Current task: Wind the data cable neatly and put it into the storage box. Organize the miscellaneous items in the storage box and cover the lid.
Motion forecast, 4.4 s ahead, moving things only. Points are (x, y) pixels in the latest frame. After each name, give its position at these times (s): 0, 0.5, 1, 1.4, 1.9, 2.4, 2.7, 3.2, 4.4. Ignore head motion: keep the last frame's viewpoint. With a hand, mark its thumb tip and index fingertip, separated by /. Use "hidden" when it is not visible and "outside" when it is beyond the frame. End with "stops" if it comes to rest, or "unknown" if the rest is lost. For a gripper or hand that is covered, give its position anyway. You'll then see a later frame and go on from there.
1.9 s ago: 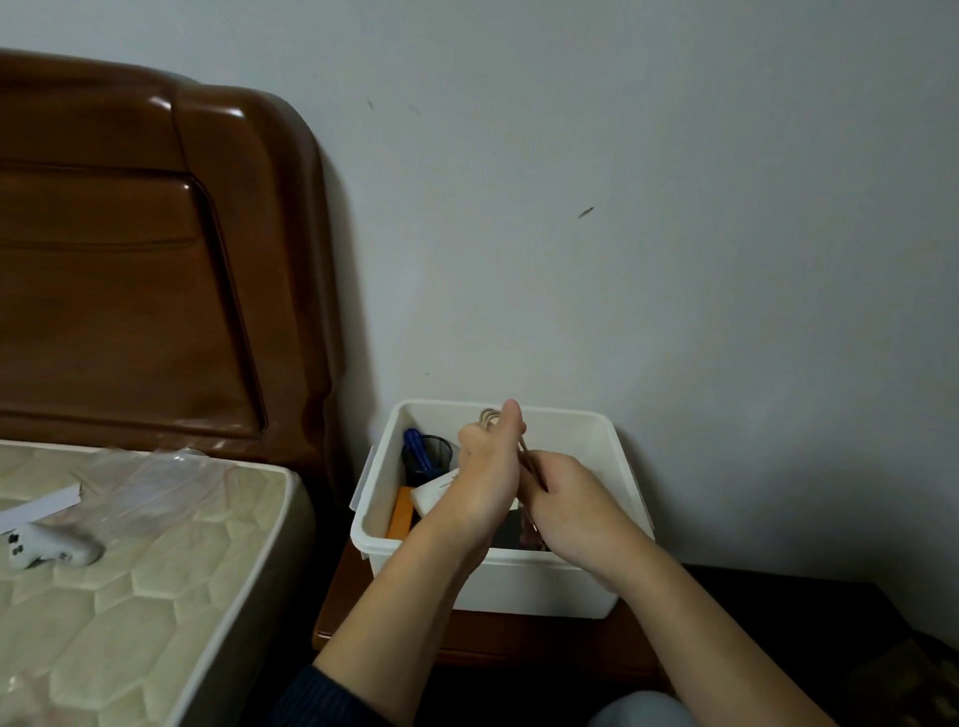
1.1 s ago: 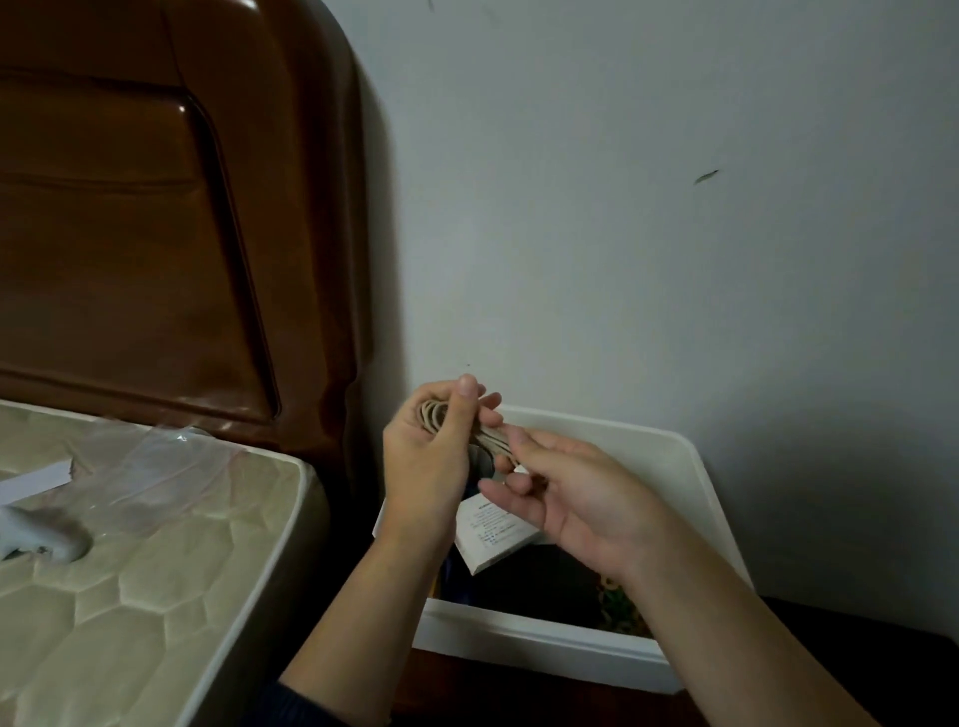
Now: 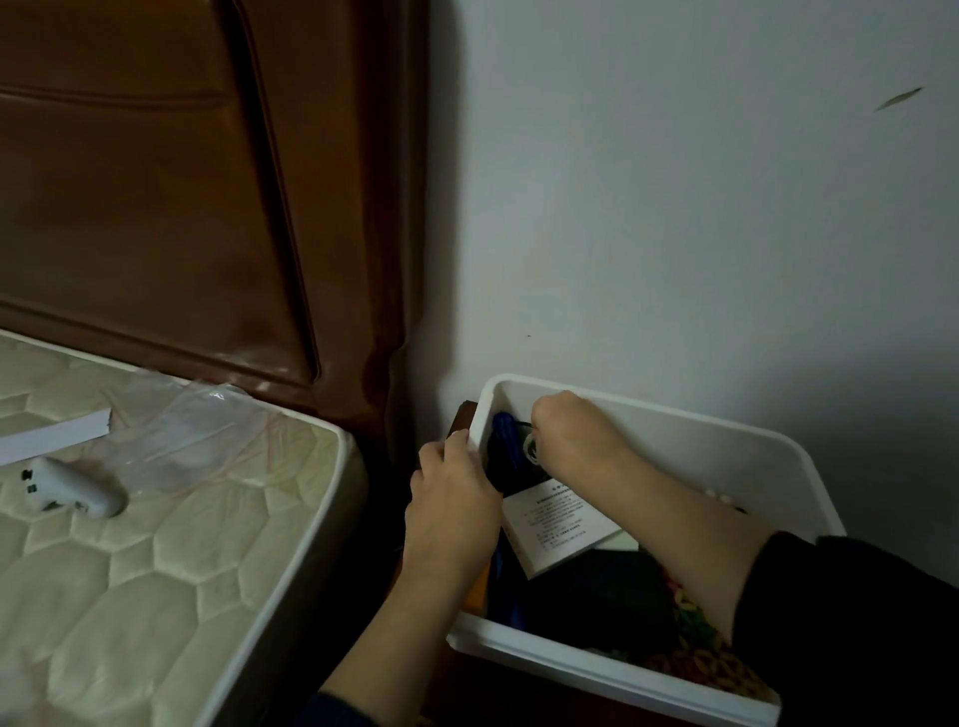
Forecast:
coiled beige data cable: (532, 447) (522, 444) (550, 461) stops
flat white printed box: (559, 523) (559, 523) (557, 528) (578, 535) (627, 532) (491, 429) stops
orange carton with fruit picture: (478, 592) (478, 592) (478, 592) (478, 592) (478, 592) (478, 592) (478, 592) (512, 534) (679, 578)
left hand: (473, 454)/(464, 423) (469, 441)/(464, 423) (465, 487)/(448, 452) (479, 500)/(450, 458) (596, 503)/(578, 473) (471, 472)/(449, 454) (473, 475)/(456, 461) (478, 480)/(457, 464) (476, 484)/(453, 464)
right hand: (554, 443)/(547, 438) (520, 455)/(535, 443) (595, 563)/(562, 482) (605, 564)/(573, 477) (599, 514)/(578, 430) (521, 590)/(469, 541) (504, 562)/(459, 524) (494, 563)/(457, 513) (486, 595)/(479, 564)

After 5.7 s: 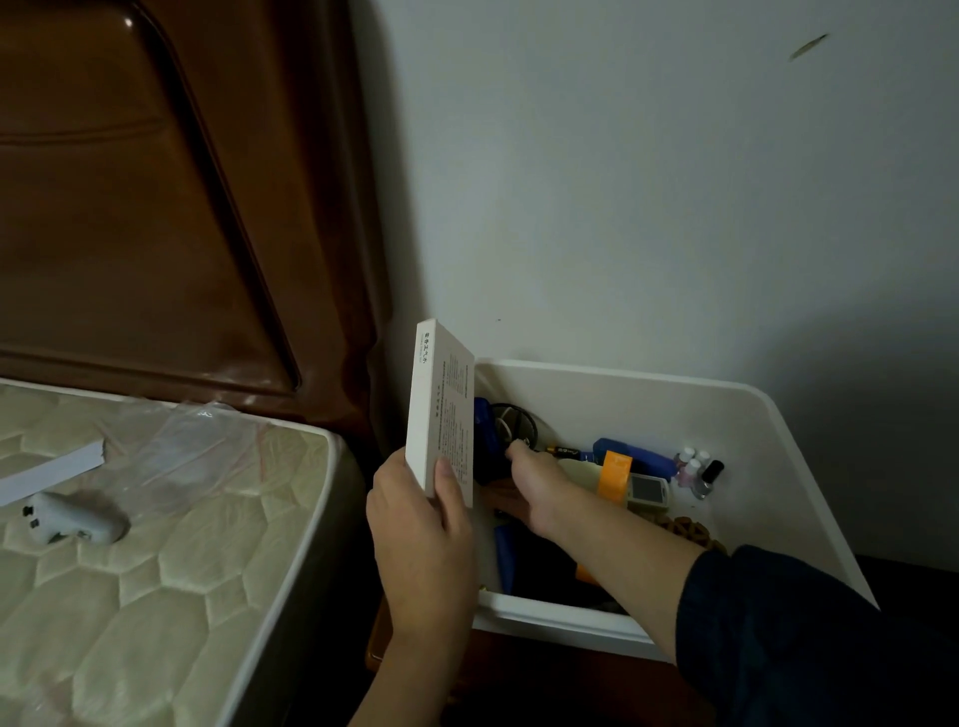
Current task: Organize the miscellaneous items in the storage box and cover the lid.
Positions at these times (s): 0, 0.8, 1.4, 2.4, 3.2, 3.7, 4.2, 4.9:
flat white printed box: (442, 414) (442, 413) (442, 415) (446, 415) (446, 414) (444, 416) (443, 417) (466, 460)
left hand: (447, 465)/(422, 453) (447, 467)/(422, 455) (447, 465)/(425, 456) (446, 466)/(423, 456) (446, 466)/(424, 455) (445, 466)/(424, 459) (447, 464)/(425, 455) (457, 482)/(434, 444)
right hand: (506, 449)/(494, 460) (530, 480)/(544, 462) (508, 513)/(535, 479) (488, 474)/(541, 424) (491, 576)/(481, 566) (498, 591)/(480, 583) (490, 577)/(486, 568) (587, 582)/(564, 568)

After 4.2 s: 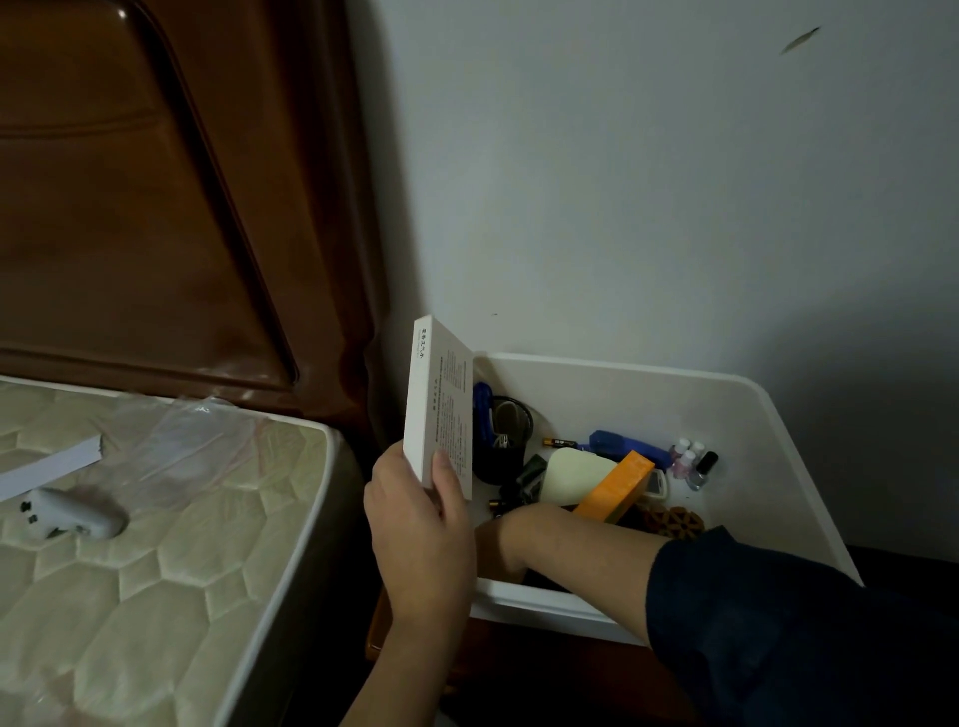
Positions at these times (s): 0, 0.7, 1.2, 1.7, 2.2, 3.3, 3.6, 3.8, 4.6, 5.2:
flat white printed box: (441, 408) (462, 445) (469, 444) (476, 444) (481, 444) (474, 464) stops
orange carton with fruit picture: (614, 492) (614, 492) (614, 492) (614, 492) (614, 492) (614, 492) (614, 492) (614, 492) (600, 483) (512, 521)
black and gold battery: hidden (590, 556) (589, 534) (580, 539) (581, 541) (585, 546) (582, 525) (553, 526) (458, 458) (459, 470)
left hand: (444, 455)/(423, 447) (455, 472)/(432, 436) (491, 474)/(483, 447) (489, 460)/(480, 451) (487, 486)/(470, 478) (487, 527)/(493, 498) (530, 517)/(543, 477) (586, 539)/(573, 471) (464, 448)/(451, 467) (472, 461)/(453, 470)
right hand: (488, 567)/(484, 559) (583, 571)/(560, 557) (570, 549)/(557, 532) (564, 550)/(549, 531) (563, 551)/(548, 532) (571, 551)/(550, 537) (560, 533)/(551, 521) (551, 506)/(552, 494) (599, 506)/(616, 492) (500, 526)/(515, 520)

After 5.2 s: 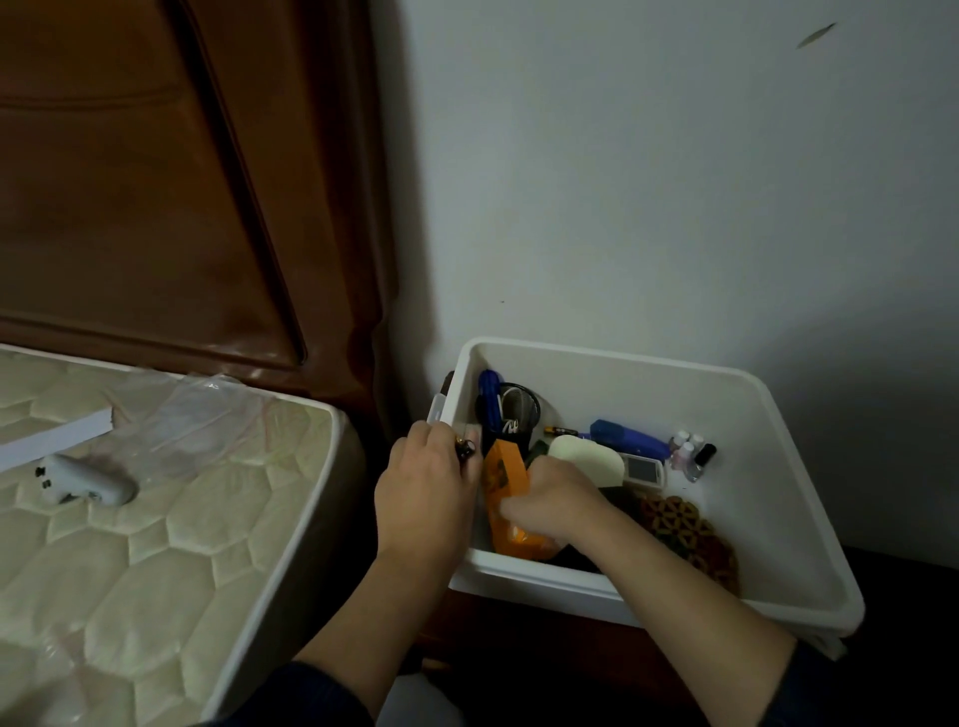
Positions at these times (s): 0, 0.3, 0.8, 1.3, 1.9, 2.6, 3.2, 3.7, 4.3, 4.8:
orange carton with fruit picture: (512, 501) (524, 493) (540, 408) (491, 406) (491, 407) (487, 406) (484, 406) (493, 413) (492, 408) (462, 396)
blue rectangular box: (508, 528) (508, 528) (508, 528) (508, 528) (508, 528) (523, 527) (545, 526) (681, 547) (679, 518) (679, 518)
flat black case with strap: (589, 549) (589, 549) (589, 549) (563, 530) (656, 563) (661, 552) (669, 535) stops
black comb: hidden hidden hidden hidden hidden hidden (533, 514) (533, 514) (561, 428) (583, 360)
black and gold battery: (463, 448) (486, 474) (489, 438) (462, 440) (463, 441) (460, 441) (460, 441) (465, 444) (462, 442) (435, 440)
left hand: (476, 440)/(457, 449) (505, 462)/(480, 489) (525, 415)/(524, 444) (482, 412)/(488, 431) (483, 416)/(485, 431) (479, 412)/(483, 431) (480, 413)/(483, 434) (485, 418)/(485, 434) (482, 413)/(487, 435) (449, 407)/(466, 427)
right hand: (500, 505)/(515, 500) (518, 505)/(516, 494) (553, 433)/(533, 405) (549, 563)/(515, 494) (571, 554)/(597, 530) (493, 546)/(473, 526) (545, 550)/(535, 515) (663, 545)/(695, 539) (526, 535)/(523, 528) (567, 359)/(571, 350)

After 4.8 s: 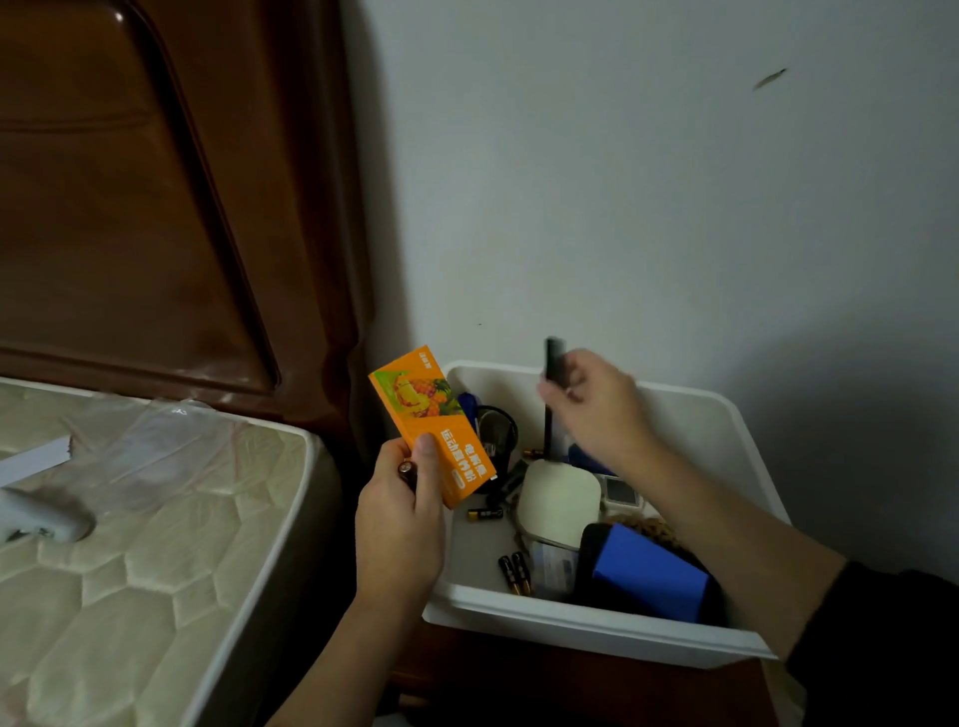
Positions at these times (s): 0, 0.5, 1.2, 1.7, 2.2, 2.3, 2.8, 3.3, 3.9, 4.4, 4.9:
orange carton with fruit picture: (433, 427) (439, 428) (443, 429) (448, 432) (508, 458) (506, 482) (472, 555) (462, 536) (472, 538) stops
black comb: (553, 393) (509, 419) hidden hidden hidden hidden hidden hidden hidden hidden hidden
black and gold battery: (408, 471) (411, 471) (415, 470) (419, 471) (424, 473) (419, 474) (408, 470) (416, 468) (449, 480) stops
left hand: (422, 436)/(440, 456) (429, 438)/(445, 457) (431, 438)/(448, 459) (438, 439)/(455, 457) (447, 448)/(454, 452) (437, 451)/(444, 460) (425, 440)/(427, 459) (430, 444)/(430, 458) (464, 459)/(459, 463) stops
right hand: (542, 384)/(546, 375) (518, 395)/(515, 404) (486, 544)/(461, 507) (486, 510)/(492, 522) (502, 468)/(501, 435) (503, 501)/(503, 459) (482, 539)/(446, 530) (454, 576)/(468, 516) (540, 501)/(525, 457) (540, 553)/(534, 457) (551, 555)/(522, 465)

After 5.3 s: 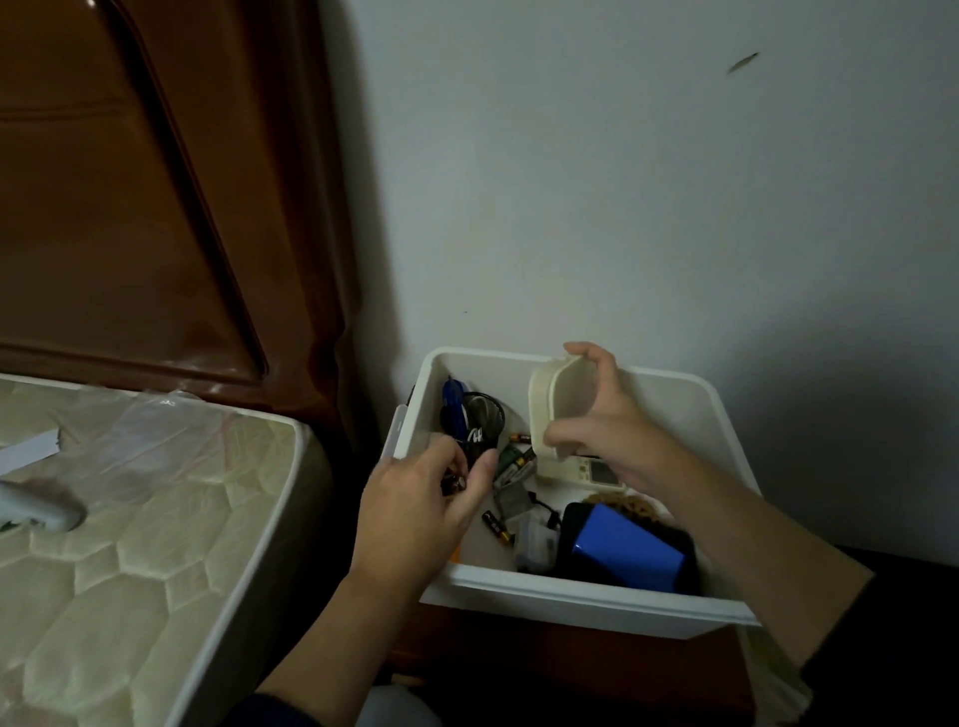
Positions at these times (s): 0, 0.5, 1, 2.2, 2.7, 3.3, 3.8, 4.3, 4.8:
blue rectangular box: (629, 550) (629, 550) (629, 550) (639, 550) (635, 557) (485, 420) (464, 417) (465, 418) (480, 429)
flat black case with strap: (614, 555) (614, 555) (614, 555) (650, 545) (661, 531) (501, 432) (477, 423) (477, 422) (484, 433)
cream rounded square case: (562, 408) (651, 439) (728, 425) (694, 425) (712, 418) (648, 491) (653, 562) stops
black and gold battery: (453, 481) hidden hidden (565, 463) (565, 463) (565, 463) (565, 463) (565, 463) hidden
left hand: (486, 451)/(461, 483) (486, 436)/(504, 475) (553, 486)/(554, 465) (634, 577)/(624, 506) (636, 565)/(622, 521) (490, 419)/(472, 417) (467, 417)/(459, 411) (470, 415)/(461, 409) (488, 428)/(469, 421)
right hand: (548, 446)/(558, 351) (603, 441)/(591, 407) (736, 409)/(733, 416) (690, 418)/(706, 400) (711, 410)/(716, 394) (637, 445)/(626, 429) (579, 516)/(565, 491) (556, 571)/(571, 567) (495, 478)/(479, 369)

